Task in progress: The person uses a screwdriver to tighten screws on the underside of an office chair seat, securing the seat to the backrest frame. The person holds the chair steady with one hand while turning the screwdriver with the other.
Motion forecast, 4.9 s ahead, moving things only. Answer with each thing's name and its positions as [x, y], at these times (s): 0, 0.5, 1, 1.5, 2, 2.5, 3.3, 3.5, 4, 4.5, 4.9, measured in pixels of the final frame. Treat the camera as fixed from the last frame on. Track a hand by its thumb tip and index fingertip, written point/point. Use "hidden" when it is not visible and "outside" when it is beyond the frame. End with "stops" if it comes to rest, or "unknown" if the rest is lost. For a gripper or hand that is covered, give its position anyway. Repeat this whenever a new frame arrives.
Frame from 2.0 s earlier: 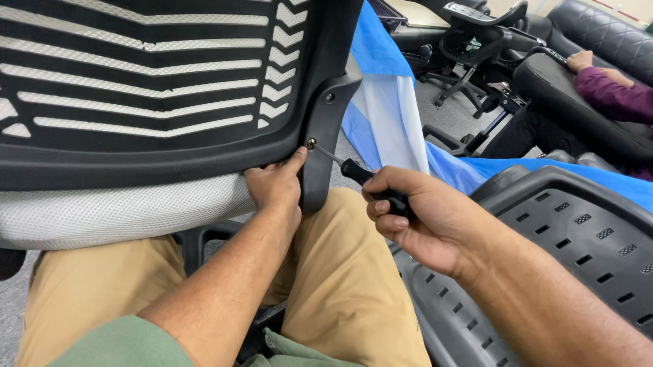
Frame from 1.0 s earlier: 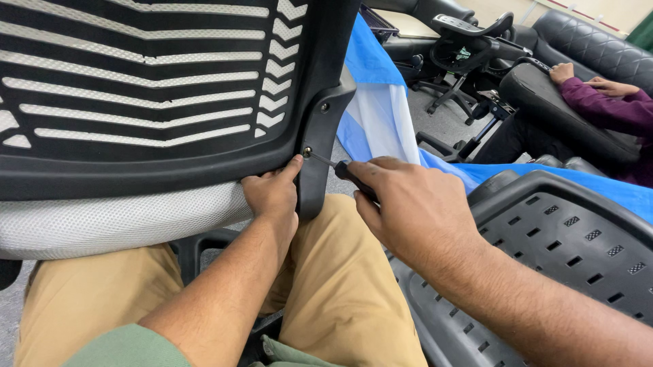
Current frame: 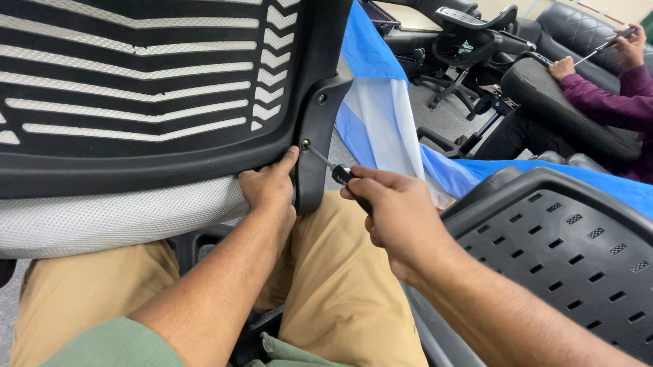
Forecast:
black-handled screwdriver: [347, 179] [339, 187] [351, 176] [345, 171] [341, 174] [350, 168] [357, 170] [355, 165] [337, 173] [339, 173] [346, 188]
left hand: [294, 148]/[278, 151] [296, 155]/[272, 147] [297, 154]/[274, 150] [292, 152]/[267, 150] [277, 143]/[266, 152] [277, 144]/[261, 156] [277, 146]/[263, 153] [277, 145]/[265, 153] [276, 145]/[265, 156] [275, 145]/[263, 163] [276, 144]/[263, 156]
right hand: [358, 186]/[351, 174] [336, 206]/[339, 200] [368, 217]/[363, 167] [365, 203]/[343, 171] [348, 199]/[339, 170] [358, 171]/[351, 163] [370, 193]/[381, 174] [367, 182]/[376, 164] [357, 202]/[340, 167] [334, 186]/[340, 163] [365, 186]/[356, 197]

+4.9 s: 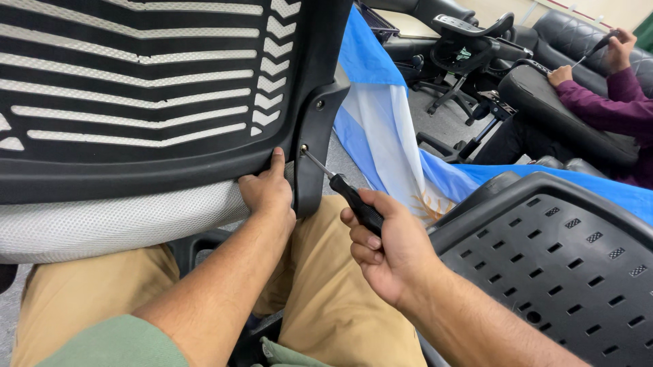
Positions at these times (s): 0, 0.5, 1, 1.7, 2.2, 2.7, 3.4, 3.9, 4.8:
black-handled screwdriver: [348, 194] [349, 191] [345, 185] [341, 180] [340, 175] [359, 169] [356, 182] [351, 177] [340, 175]
right hand: [367, 192]/[357, 203] [353, 211]/[359, 186] [361, 219]/[364, 183] [361, 211]/[332, 176] [343, 191]/[335, 167] [368, 163]/[363, 163] [367, 204]/[376, 188] [364, 201]/[358, 169] [357, 200]/[340, 171]

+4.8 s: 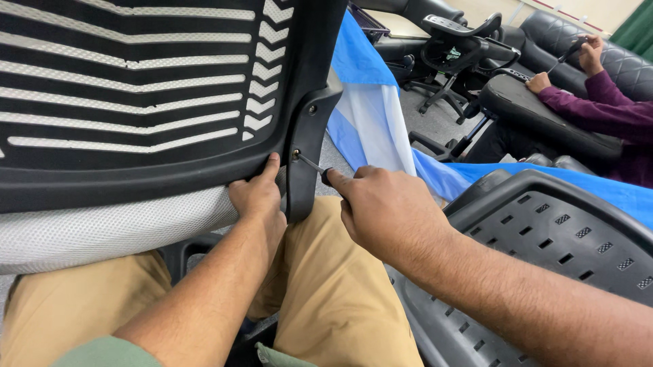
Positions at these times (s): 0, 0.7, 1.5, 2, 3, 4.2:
black-handled screwdriver: [331, 178] [341, 180] [340, 188] [347, 182] [332, 185] [341, 171]
right hand: [348, 203]/[331, 175] [343, 197]/[341, 171] [354, 204]/[350, 202] [355, 211]/[362, 167] [347, 214]/[331, 178] [351, 176]/[340, 169]

